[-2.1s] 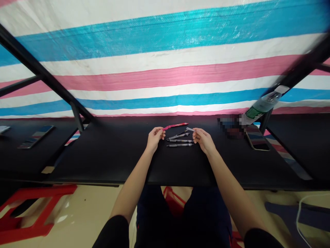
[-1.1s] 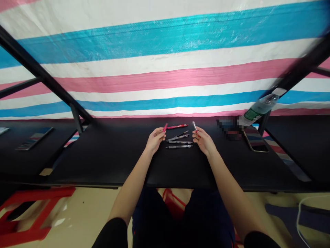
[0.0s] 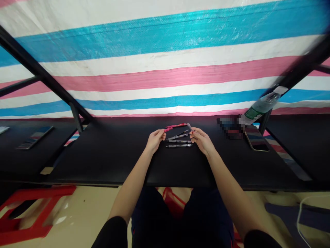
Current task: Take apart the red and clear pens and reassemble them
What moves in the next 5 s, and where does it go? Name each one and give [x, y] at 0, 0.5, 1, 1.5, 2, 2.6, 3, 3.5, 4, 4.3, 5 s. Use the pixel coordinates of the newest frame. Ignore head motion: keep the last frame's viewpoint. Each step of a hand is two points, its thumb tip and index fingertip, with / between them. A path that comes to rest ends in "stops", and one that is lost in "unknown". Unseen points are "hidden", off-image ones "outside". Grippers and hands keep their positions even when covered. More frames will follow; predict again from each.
clear pen barrel with red clip: [190, 127] [190, 128] [190, 128] [190, 128] [196, 127] [194, 126] [195, 127] [195, 130] [196, 134] [196, 134] hidden
left hand: [165, 129]/[165, 134] [166, 129]/[165, 134] [164, 128]/[164, 134] [164, 128]/[165, 134] [160, 126]/[161, 131] [162, 130]/[159, 130] [164, 131]/[160, 129] [165, 133]/[163, 129] [163, 129]/[166, 130] [164, 129]/[166, 131] [165, 132]/[163, 130]
right hand: [193, 133]/[192, 130] [193, 133]/[191, 130] [193, 133]/[192, 129] [193, 133]/[191, 130] [196, 130]/[194, 127] [194, 131]/[193, 128] [196, 130]/[192, 128] [197, 134]/[196, 132] [198, 136]/[197, 136] [196, 135]/[197, 133] [188, 131]/[187, 129]

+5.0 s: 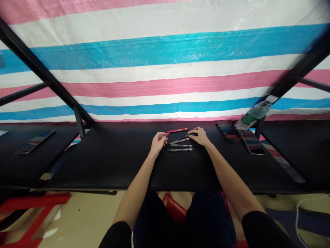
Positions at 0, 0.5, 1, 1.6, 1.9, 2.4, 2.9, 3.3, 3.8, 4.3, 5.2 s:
red pen grip section: [167, 134] [166, 133] [168, 133] [170, 132] [171, 134] [171, 134] [172, 135] [171, 135] [172, 135] [175, 139] [171, 134]
clear pen barrel with red clip: hidden hidden [197, 138] [197, 138] [197, 138] [197, 138] [197, 138] [197, 138] hidden hidden [196, 130]
thin ink refill: [185, 137] [182, 134] [194, 126] [186, 132] [185, 132] [186, 133] [185, 134] [188, 131] [185, 134] [182, 139] [178, 130]
left hand: [167, 136]/[166, 135] [167, 135]/[164, 134] [166, 133]/[167, 135] [167, 134]/[166, 134] [168, 135]/[168, 135] [169, 135]/[168, 135] [169, 135]/[169, 136] [168, 134]/[168, 135] [170, 135]/[169, 136] [174, 139]/[173, 139] [168, 134]/[167, 136]
right hand: [189, 135]/[188, 134] [190, 134]/[190, 135] [199, 132]/[198, 133] [195, 133]/[195, 133] [195, 133]/[195, 133] [196, 133]/[195, 133] [195, 133]/[194, 134] [198, 132]/[198, 132] [195, 133]/[195, 133] [190, 137]/[186, 136] [199, 130]/[196, 131]

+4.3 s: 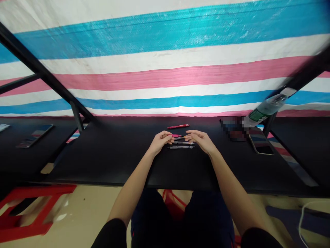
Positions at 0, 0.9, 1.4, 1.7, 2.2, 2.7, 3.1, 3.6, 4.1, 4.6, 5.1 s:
red pen grip section: [175, 136] [170, 130] [172, 133] [173, 134] [172, 135] [172, 133] [175, 133] stops
clear pen barrel with red clip: hidden [198, 127] [190, 131] [189, 133] [184, 134] stops
thin ink refill: [181, 136] [178, 127] [180, 132] [180, 134] hidden hidden hidden hidden hidden hidden hidden
left hand: [173, 136]/[172, 136] [167, 131]/[166, 133] [170, 133]/[169, 135] [170, 132]/[169, 138] [169, 131]/[168, 139] [167, 129]/[169, 136] [173, 135]/[170, 132] [169, 131]/[170, 142] [173, 135]/[171, 136] [170, 132]/[169, 142] [173, 136]/[171, 138]
right hand: [191, 134]/[187, 133] [201, 127]/[198, 128] [195, 130]/[194, 130] [196, 130]/[195, 132] [193, 132]/[187, 132] stops

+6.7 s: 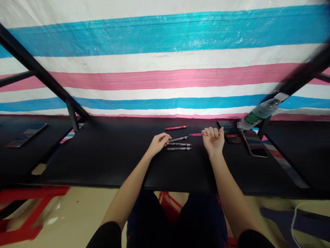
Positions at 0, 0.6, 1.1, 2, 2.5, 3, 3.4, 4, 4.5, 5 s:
red pen grip section: [195, 135] [178, 141] [170, 135] stops
clear pen barrel with red clip: [209, 134] [190, 137] [181, 135] stops
left hand: [170, 136]/[171, 140] [177, 144]/[177, 144] [166, 136]/[167, 133] [164, 138]/[168, 135] [165, 137]/[168, 136] [173, 147]/[169, 148] [173, 150]/[170, 150] [173, 145]/[169, 149] [172, 151]/[169, 150] [173, 147]/[170, 147]
right hand: [224, 125]/[218, 139] [196, 129]/[189, 136] [186, 136]/[185, 134] [186, 137]/[184, 135] [188, 136]/[186, 134] [191, 135]/[187, 134] [191, 135]/[187, 134] [191, 134]/[188, 134] stops

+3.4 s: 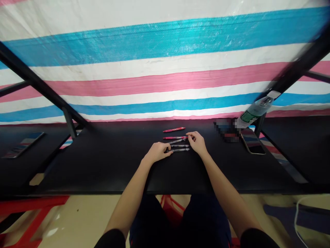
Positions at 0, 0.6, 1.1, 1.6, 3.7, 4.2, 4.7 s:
left hand: [172, 152]/[169, 152] [172, 147]/[168, 151] [171, 153]/[169, 152] [172, 149]/[170, 149] [170, 143]/[165, 150] outside/[240, 228] outside/[231, 220]

